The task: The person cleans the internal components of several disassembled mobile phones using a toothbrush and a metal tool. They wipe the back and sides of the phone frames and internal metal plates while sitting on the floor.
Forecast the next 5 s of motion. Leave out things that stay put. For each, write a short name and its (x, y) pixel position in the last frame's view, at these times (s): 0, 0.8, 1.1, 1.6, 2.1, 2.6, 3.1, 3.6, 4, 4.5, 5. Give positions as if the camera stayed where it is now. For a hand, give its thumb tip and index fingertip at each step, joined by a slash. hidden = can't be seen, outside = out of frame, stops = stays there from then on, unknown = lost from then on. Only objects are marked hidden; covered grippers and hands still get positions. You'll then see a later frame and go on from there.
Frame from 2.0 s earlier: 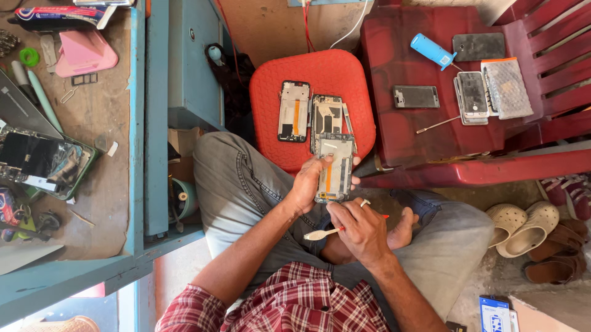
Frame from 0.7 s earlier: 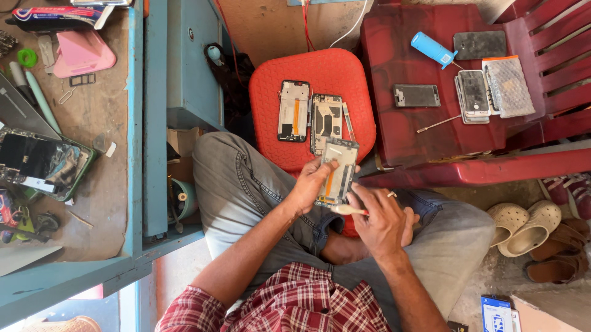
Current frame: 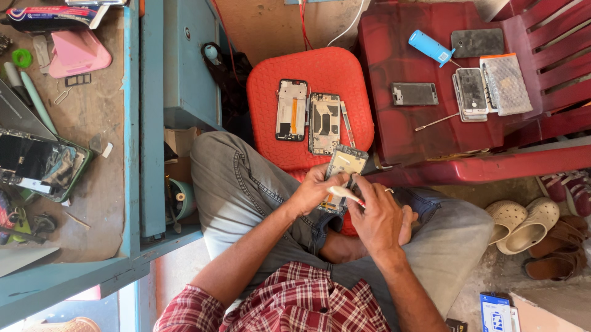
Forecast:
red and white toothbrush: (360, 201) (381, 190) (386, 189) (387, 189) (387, 191) (387, 192) (388, 190) (386, 191) (383, 191) (399, 192) (406, 194)
grey phone frame with orange ribbon: (342, 179) (345, 189) (346, 191) (344, 191) (344, 191) (345, 191) (350, 191) (350, 188) (348, 188) (359, 189) (358, 179)
left hand: (343, 177)/(349, 174) (352, 188)/(356, 186) (352, 190)/(355, 186) (352, 186)/(356, 186) (351, 183)/(354, 185) (350, 180)/(354, 186) (346, 182)/(352, 186) (346, 177)/(352, 176) (347, 177)/(350, 178) (343, 169)/(358, 172) (341, 172)/(348, 167)
right hand: (349, 196)/(357, 176) (359, 183)/(368, 180) (362, 180)/(373, 173) (364, 182)/(373, 175) (367, 181)/(366, 183) (367, 181)/(365, 183) (367, 183)/(367, 182) (364, 182)/(365, 182) (362, 185)/(363, 177) (380, 180)/(381, 164) (389, 179)/(388, 171)

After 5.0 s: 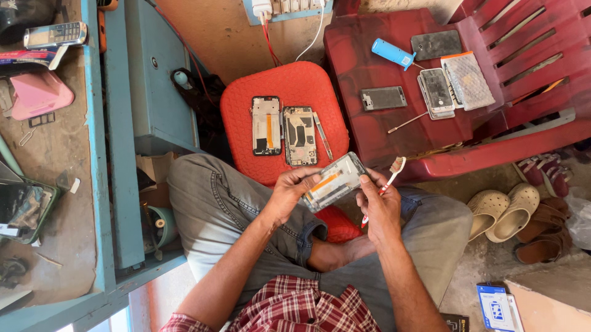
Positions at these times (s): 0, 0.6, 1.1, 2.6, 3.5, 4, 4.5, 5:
red and white toothbrush: (381, 192) (393, 192) (442, 186) (404, 121) (444, 102) (451, 101) (487, 90) (444, 98)
grey phone frame with orange ribbon: (334, 183) (344, 172) (406, 151) (379, 99) stops
white-bezel phone screen: (437, 89) (437, 89) (437, 89) (437, 89) (437, 89) (439, 89) (464, 71) (423, 86)
left hand: (317, 178)/(323, 172) (306, 171)/(315, 170) (287, 155)/(290, 156) (273, 181)/(262, 168) stops
right hand: (363, 179)/(362, 171) (373, 178)/(372, 176) (423, 168)/(425, 159) (395, 113)/(395, 112) (444, 120)/(448, 114) (446, 120)/(451, 115) (474, 102)/(475, 103) (441, 110)/(439, 114)

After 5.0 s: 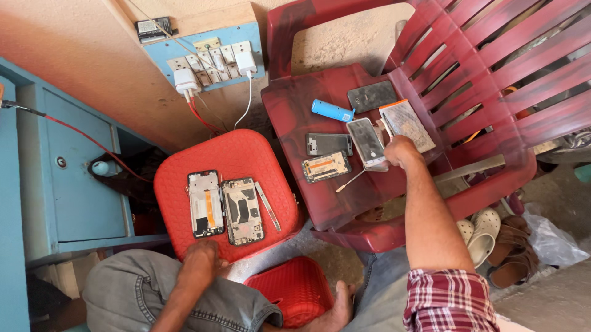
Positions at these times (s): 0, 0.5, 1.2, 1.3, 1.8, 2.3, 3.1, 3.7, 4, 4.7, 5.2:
red and white toothbrush: (393, 141) (400, 138) (394, 145) (392, 142) (391, 142) (406, 134) (374, 137) (393, 139) (387, 148) (423, 129) (391, 142)
white-bezel phone screen: (367, 142) (377, 142) (372, 147) (370, 146) (370, 147) (378, 144) (340, 153) (330, 157) stops
silver phone back cover: (377, 162) (377, 162) (377, 162) (377, 162) (377, 162) (377, 162) (377, 162) (377, 162) (377, 162) (397, 122) (372, 151)
left hand: (226, 261)/(215, 250) (279, 220)/(276, 209) (280, 184)/(257, 138) (277, 188)/(256, 143) (276, 190)/(255, 143) (275, 190)/(254, 143) stops
right hand: (392, 154)/(391, 156) (397, 154)/(396, 155) (391, 162)/(393, 160) (392, 159)/(395, 157) (393, 161)/(397, 156) (405, 157)/(407, 153) (365, 148)/(364, 148) (391, 148)/(395, 147) (390, 164)/(390, 161) (417, 143)/(423, 139) (397, 162)/(398, 157)

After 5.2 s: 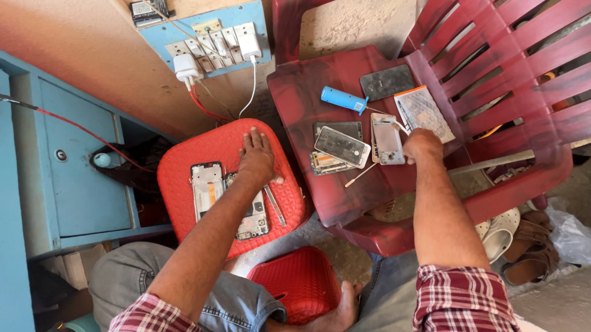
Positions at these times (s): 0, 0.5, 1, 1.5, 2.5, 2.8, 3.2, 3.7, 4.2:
red and white toothbrush: (407, 132) (373, 139) (411, 132) (412, 135) (307, 235) (289, 226) (284, 217) (297, 231) (422, 164)
white-bezel phone screen: (343, 148) (346, 147) (389, 129) (389, 137) stops
metal phone plate with black patches: (253, 216) (253, 216) (253, 216) (253, 216) (253, 216) (253, 216) (247, 207) (247, 205) (379, 140)
left hand: (282, 182)/(260, 132) (282, 182)/(261, 131) (282, 182)/(262, 132) (282, 182)/(261, 132) (240, 221)/(234, 219) (245, 222)/(239, 223) (239, 220)/(237, 220) (245, 223)/(253, 212) (247, 231)/(243, 219)
right hand: (413, 154)/(414, 148) (372, 151)/(371, 149) (413, 150)/(412, 151) (413, 152)/(414, 153) (297, 241)/(301, 236) (277, 232)/(285, 226) (266, 223)/(273, 224) (273, 232)/(277, 228) (401, 159)/(403, 147)

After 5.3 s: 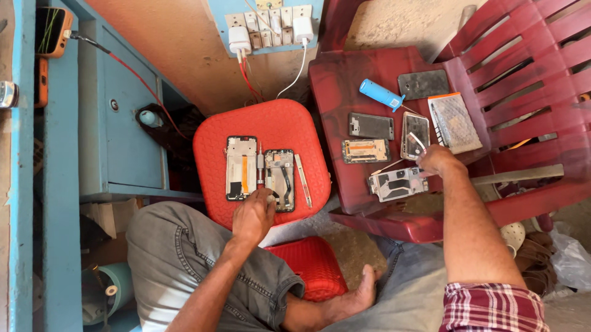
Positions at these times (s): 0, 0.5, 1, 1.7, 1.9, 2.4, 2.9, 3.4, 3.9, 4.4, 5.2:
red and white toothbrush: (426, 151) (475, 160) (473, 166) (474, 166) (472, 165) (375, 190) (317, 239) (128, 293) (102, 308) (104, 295) (296, 192)
metal phone plate with black patches: (398, 184) (357, 199) stops
thin stick tool with white tip: (387, 167) (387, 167) (395, 165) (390, 162) (369, 180) (272, 225) (262, 229) hidden hidden hidden hidden
left hand: (273, 202)/(269, 191) (369, 187)/(365, 176) (376, 171)/(380, 168) (369, 171)/(370, 166) (360, 186)/(350, 180) (257, 256)/(253, 255) (253, 244)/(240, 225) (278, 248)/(277, 226) (273, 253)/(274, 232) (273, 254)/(274, 236) (264, 220)/(258, 198)
right hand: (417, 161)/(417, 163) (471, 163)/(474, 163) (473, 165)/(479, 156) (472, 166)/(481, 155) (473, 164)/(478, 159) (354, 179)/(361, 168) (289, 225)/(293, 217) (113, 295)/(110, 280) (82, 315)/(95, 306) (82, 305)/(87, 297) (283, 196)/(298, 197)

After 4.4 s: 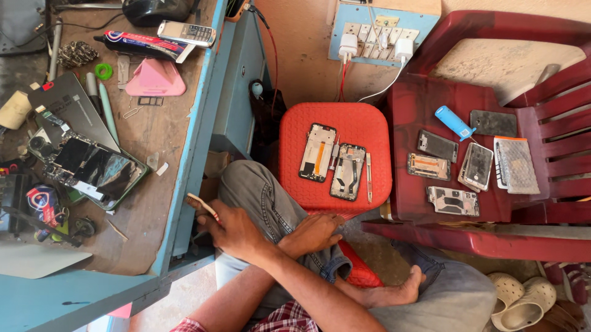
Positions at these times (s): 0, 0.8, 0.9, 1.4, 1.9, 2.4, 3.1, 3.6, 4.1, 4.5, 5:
red and white toothbrush: (217, 218) (362, 193) (363, 193) (370, 202) (371, 206) (377, 196) (385, 198) (387, 200) (354, 206) (392, 207) (387, 208)
black-screen phone with exposed metal back: (348, 172) (348, 169) (348, 169) (353, 168) (342, 172) (354, 189) (349, 183) (349, 182) (334, 184) (324, 179) (324, 179)
left hand: (338, 238)/(341, 223) (333, 208)/(332, 187) (333, 208)/(331, 188) (335, 193)/(329, 179) (336, 177)/(342, 172) (350, 193)/(357, 185) (345, 186)/(351, 180) (344, 186)/(349, 180) (333, 173)/(334, 169) (310, 159)/(343, 161) (309, 156)/(345, 158)
right hand: (202, 219)/(203, 215) (350, 193)/(362, 198) (349, 191)/(362, 197) (352, 192)/(356, 188) (350, 197)/(365, 184) (361, 185)/(368, 182) (367, 186)/(369, 185) (365, 190)/(371, 185) (334, 201)/(340, 192) (374, 193)/(372, 188) (367, 197)/(366, 190)

